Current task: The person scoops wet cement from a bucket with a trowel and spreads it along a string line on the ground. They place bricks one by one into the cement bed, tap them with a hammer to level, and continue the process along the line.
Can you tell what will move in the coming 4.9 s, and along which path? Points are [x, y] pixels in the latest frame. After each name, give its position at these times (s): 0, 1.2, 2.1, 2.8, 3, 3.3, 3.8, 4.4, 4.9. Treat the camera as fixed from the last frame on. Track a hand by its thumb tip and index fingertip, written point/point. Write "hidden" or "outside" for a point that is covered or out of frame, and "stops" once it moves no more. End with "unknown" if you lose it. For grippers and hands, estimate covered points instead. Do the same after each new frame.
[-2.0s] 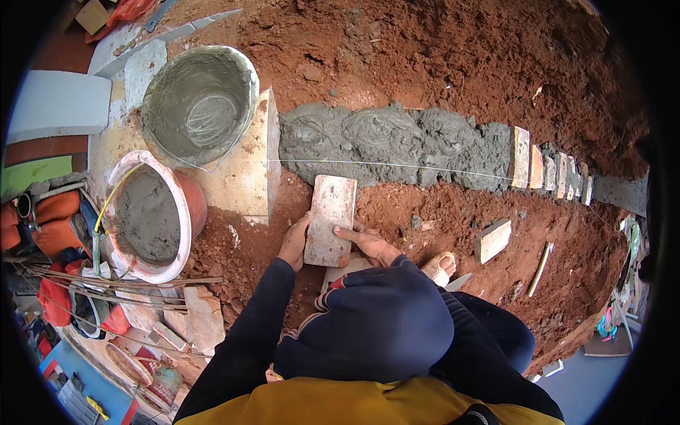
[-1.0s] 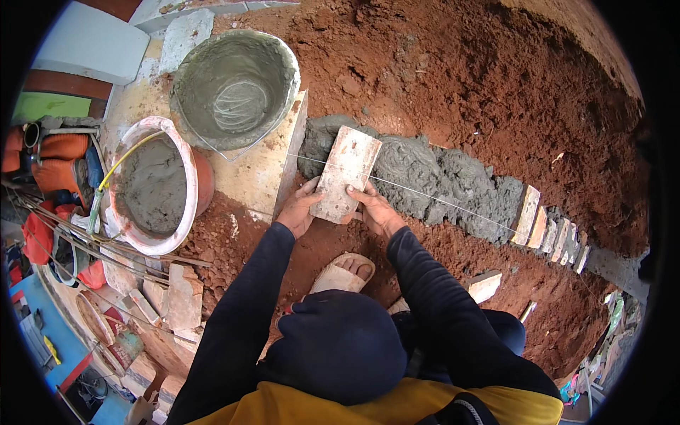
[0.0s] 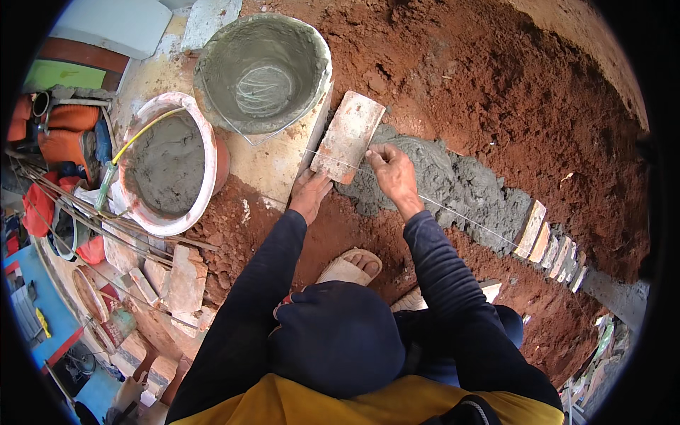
long brick with a broken corner: [187, 279] [187, 279] [187, 279] [185, 275] [185, 271] [202, 287] [334, 200] [420, 144] [402, 157]
left hand: [322, 171]/[324, 165] [324, 171]/[322, 165] [325, 173]/[326, 170] [217, 287]/[191, 276] [192, 281]/[164, 278] [220, 288]/[193, 284] [318, 202]/[304, 175] [374, 193]/[372, 181] [377, 194]/[372, 180]
right hand: [364, 160]/[370, 154] [359, 139]/[380, 104] [362, 136]/[376, 98] [459, 155]/[461, 139] [486, 169]/[489, 156] [460, 204]/[460, 192] [343, 181]/[348, 150] [433, 126]/[431, 116] [411, 138]/[417, 133]

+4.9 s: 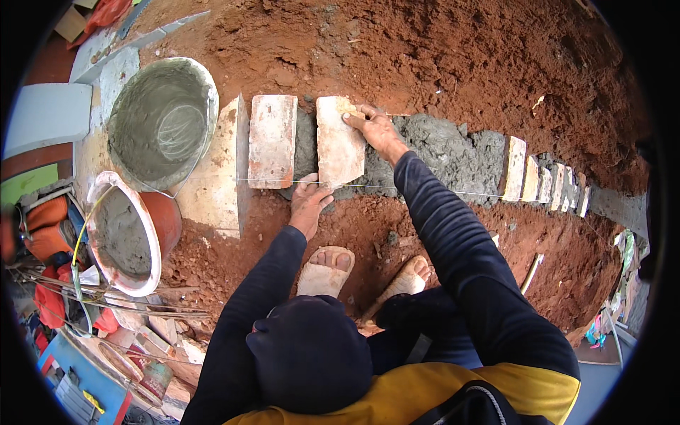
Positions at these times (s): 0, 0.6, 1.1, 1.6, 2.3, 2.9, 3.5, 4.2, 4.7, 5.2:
thin broken brick piece: [154, 339] [154, 339] [154, 339] [154, 339] [154, 339] [154, 339] [155, 336] hidden hidden [202, 110]
left hand: [327, 187]/[320, 174] [335, 187]/[326, 167] [337, 184]/[326, 166] [337, 187]/[329, 169] [337, 189]/[323, 175] [274, 343]/[274, 330] [176, 333]/[149, 329] [118, 254]/[101, 256] [73, 334]/[67, 335] [134, 147]/[140, 81]
right hand: [343, 118]/[352, 109] [355, 121]/[361, 89] [354, 123]/[352, 97] [354, 125]/[352, 101] [358, 122]/[356, 94] [420, 114]/[422, 98] [424, 140]/[419, 122] [409, 152]/[410, 136] [420, 131]/[419, 116] [419, 125]/[383, 8]

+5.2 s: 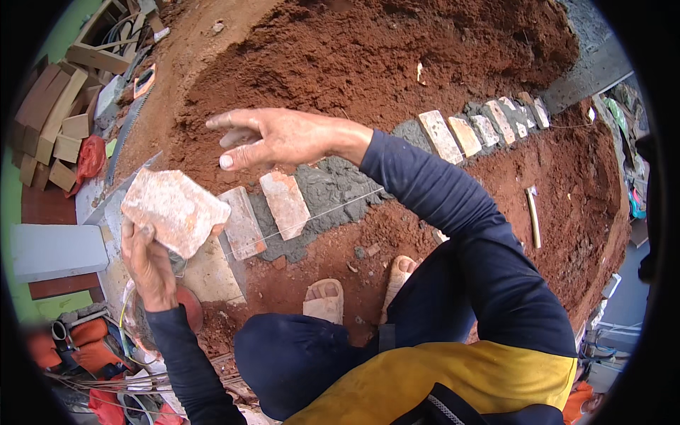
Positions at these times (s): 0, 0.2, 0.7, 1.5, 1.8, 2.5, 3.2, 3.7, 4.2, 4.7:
thin broken brick piece: [174, 210] [312, 139] [340, 163] [338, 186] [340, 186] [389, 170] [493, 245] [479, 243] stops
wooden-handled trowel: hidden hidden [440, 278] [440, 278] [440, 278] [440, 278] [440, 278] [440, 278] [396, 179] [145, 297]
left hand: [146, 231]/[139, 203] [290, 140]/[282, 121] [326, 221]/[321, 209] [300, 208]/[296, 196] [288, 242]/[284, 235] [286, 307]/[284, 302] [274, 243]/[275, 237] [284, 298]/[281, 290] [141, 345]/[118, 350] [156, 344]/[152, 337]
right hand: [233, 168]/[217, 123] [317, 134]/[312, 108] [337, 160]/[338, 155] [333, 172]/[337, 157] [335, 179]/[344, 169] [391, 164]/[397, 142] [501, 273]/[493, 277] [444, 293]/[449, 292] [438, 196]/[442, 182] [174, 288]/[174, 274]

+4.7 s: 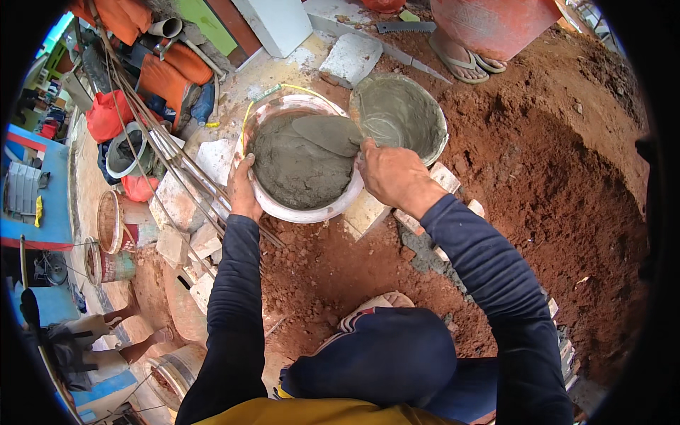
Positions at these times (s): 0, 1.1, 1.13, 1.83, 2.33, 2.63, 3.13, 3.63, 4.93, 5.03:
wooden-handled trowel: [329, 134] [480, 217] [495, 225] [504, 271] [505, 274] [476, 311] [492, 302] [493, 327] [511, 212] [477, 183]
orange cement bucket with white rim: [302, 159] [297, 166] [298, 166] [298, 166] [298, 166] [298, 166] [298, 166] [298, 166] [284, 161] [288, 162]
left hand: [250, 158]/[252, 148] [292, 204]/[259, 179] [321, 215]/[296, 183] [421, 240]/[426, 232] [426, 236]/[430, 229] [428, 231]/[432, 224] [424, 228]/[428, 223] [451, 252]/[460, 234] [233, 157]/[214, 158] [237, 163]/[233, 160]
right hand: [365, 170]/[375, 161] [490, 243]/[487, 253] [506, 255]/[503, 265] [500, 300]/[506, 295] [504, 305]/[509, 302] [471, 340]/[476, 335] [481, 331]/[480, 332] [507, 356]/[509, 354] [523, 261]/[526, 257] [504, 236]/[508, 228]

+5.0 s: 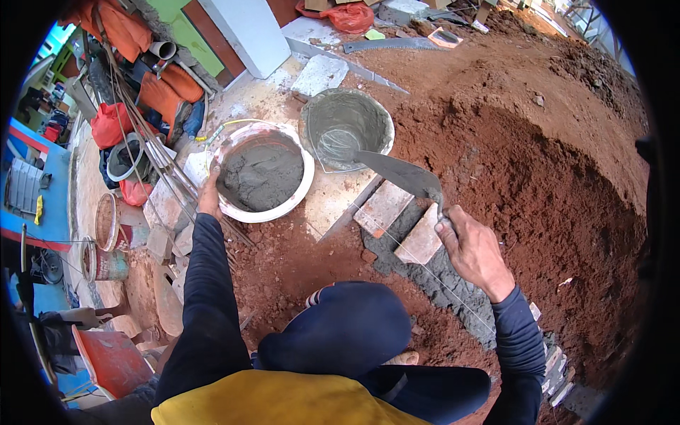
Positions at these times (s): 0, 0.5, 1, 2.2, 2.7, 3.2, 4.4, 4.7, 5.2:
wooden-handled trowel: [404, 175] [292, 176] [291, 205] [522, 296] [498, 352] [483, 331] [471, 332] [472, 316] [291, 173]
orange cement bucket with white rim: [261, 172] [283, 179] [280, 180] [266, 181] stops
left hand: [215, 171]/[214, 169] [240, 185]/[235, 174] [234, 189]/[232, 180] [419, 286]/[428, 274] [435, 272]/[440, 265] [437, 266]/[441, 260] [429, 257]/[432, 253] [400, 289]/[400, 280] [282, 312]/[281, 313]
right hand: [442, 227]/[449, 220] [305, 175]/[319, 172] [288, 211]/[304, 215] [524, 333]/[522, 340] [486, 377]/[477, 383] [481, 350]/[471, 356] [470, 357]/[465, 360] [478, 361]/[482, 355] [342, 152]/[354, 120]

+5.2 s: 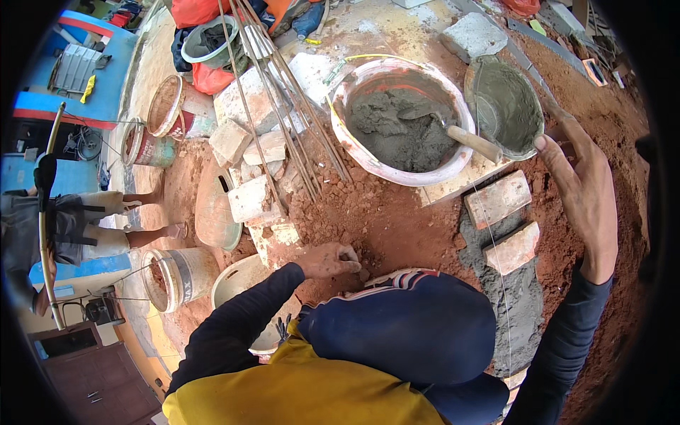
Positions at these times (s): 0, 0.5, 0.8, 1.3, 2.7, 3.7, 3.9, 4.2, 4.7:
thick half brick: [255, 200] [260, 188] [355, 213] [553, 265] [515, 298] stops
left hand: [357, 269]/[349, 266] [256, 216]/[253, 174] [309, 234]/[312, 186] [556, 250]/[556, 240] [505, 275]/[512, 272] [488, 292]/[489, 288] stops
right hand: [548, 156]/[558, 126] [566, 325]/[566, 318] [560, 336]/[559, 327] [562, 287]/[552, 268] [521, 275]/[537, 283] [511, 301]/[530, 286] stops

